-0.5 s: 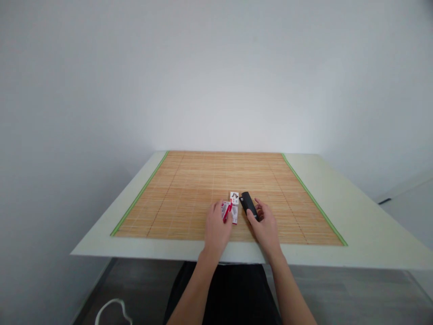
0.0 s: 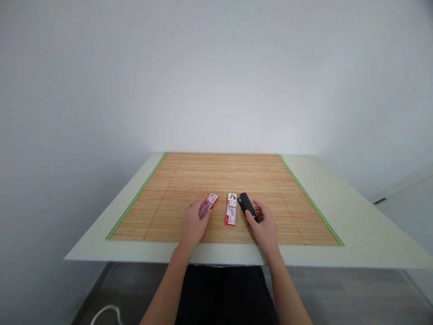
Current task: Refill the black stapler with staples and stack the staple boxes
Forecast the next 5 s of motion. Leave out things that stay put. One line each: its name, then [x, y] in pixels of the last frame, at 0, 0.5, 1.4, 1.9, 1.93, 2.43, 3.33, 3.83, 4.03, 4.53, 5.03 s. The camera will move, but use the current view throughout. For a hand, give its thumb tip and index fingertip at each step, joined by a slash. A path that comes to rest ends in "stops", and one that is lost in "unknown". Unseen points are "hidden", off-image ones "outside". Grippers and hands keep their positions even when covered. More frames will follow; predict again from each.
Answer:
black stapler: [247, 207] [247, 207] [240, 208] [230, 209] [229, 209] [239, 210] [245, 209] stops
red and white staple box: [231, 216] [231, 216] [233, 227] [232, 228] [232, 228] [231, 227] [232, 229] [232, 229] [232, 229] [233, 228] [229, 231]
red and white staple box: [204, 210] [193, 219] [197, 216] stops
left hand: [209, 210]/[209, 198] [220, 222]/[222, 209] [230, 234]/[234, 220] [233, 233]/[229, 215] [233, 233]/[229, 215] [232, 231]/[228, 213] [229, 235]/[228, 225] [232, 236]/[231, 225] [230, 238]/[229, 225] [224, 236]/[222, 227] [229, 244]/[226, 217]
right hand: [250, 211]/[254, 201] [247, 212]/[252, 201] [245, 216]/[243, 206] [227, 214]/[225, 206] [225, 213]/[223, 206] [259, 199]/[257, 196] [245, 231]/[242, 232] [248, 229]/[243, 237] [252, 228]/[248, 231] [242, 235]/[238, 225] [233, 217]/[231, 211]

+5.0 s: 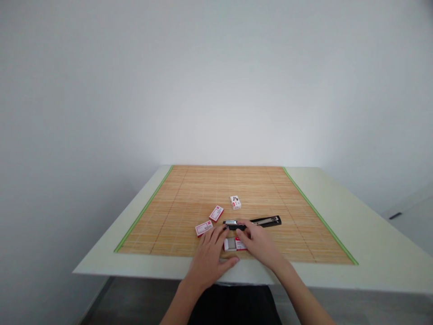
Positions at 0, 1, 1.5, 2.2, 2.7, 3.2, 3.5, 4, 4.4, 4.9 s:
black stapler: [252, 223] [252, 223] [252, 223] [252, 223] [252, 223] [240, 223] [234, 222] [252, 229] stops
left hand: [236, 260]/[233, 230] [231, 254]/[231, 240] [229, 254]/[229, 239] [233, 253]/[232, 237] [236, 253]/[233, 231] [234, 251]/[232, 228] [232, 250]/[232, 229] [238, 249]/[230, 229] [236, 258]/[235, 228] [230, 261]/[232, 226]
right hand: [239, 230]/[237, 224] [234, 240]/[233, 243] [241, 240]/[239, 241] [241, 240]/[239, 243] [275, 224]/[276, 223] [247, 218]/[244, 209] [232, 227]/[227, 220] [250, 225]/[249, 221] [251, 224]/[251, 224] [251, 225]/[252, 225]

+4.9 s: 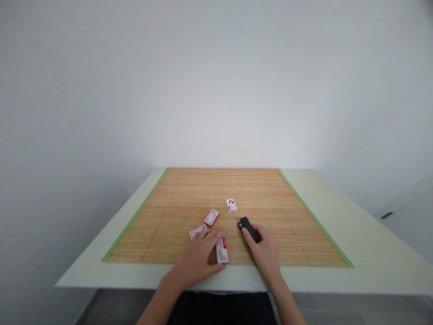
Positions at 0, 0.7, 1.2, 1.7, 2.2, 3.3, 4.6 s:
black stapler: [249, 232] [249, 233] [249, 233] [249, 232] [249, 233] [247, 238] [187, 229]
white staple box with black picture: [231, 205] [231, 205] [231, 205] [231, 205] [231, 205] [185, 218] [182, 217]
red and white staple box: [222, 250] [214, 241] [220, 236] [183, 231] [182, 232] [180, 236] [177, 235]
red and white staple box: [212, 217] [213, 218] [213, 217] [177, 218] [175, 217] stops
left hand: [225, 268]/[227, 232] [214, 246]/[214, 217] [224, 234]/[221, 215] [189, 228]/[182, 214] [192, 225]/[186, 213] [177, 219]/[180, 212] [170, 223]/[170, 217]
right hand: [246, 230]/[247, 230] [247, 230]/[248, 229] [247, 229]/[248, 229] [247, 230]/[248, 230] [247, 230]/[248, 231] [244, 240]/[245, 232] [182, 249]/[191, 225]

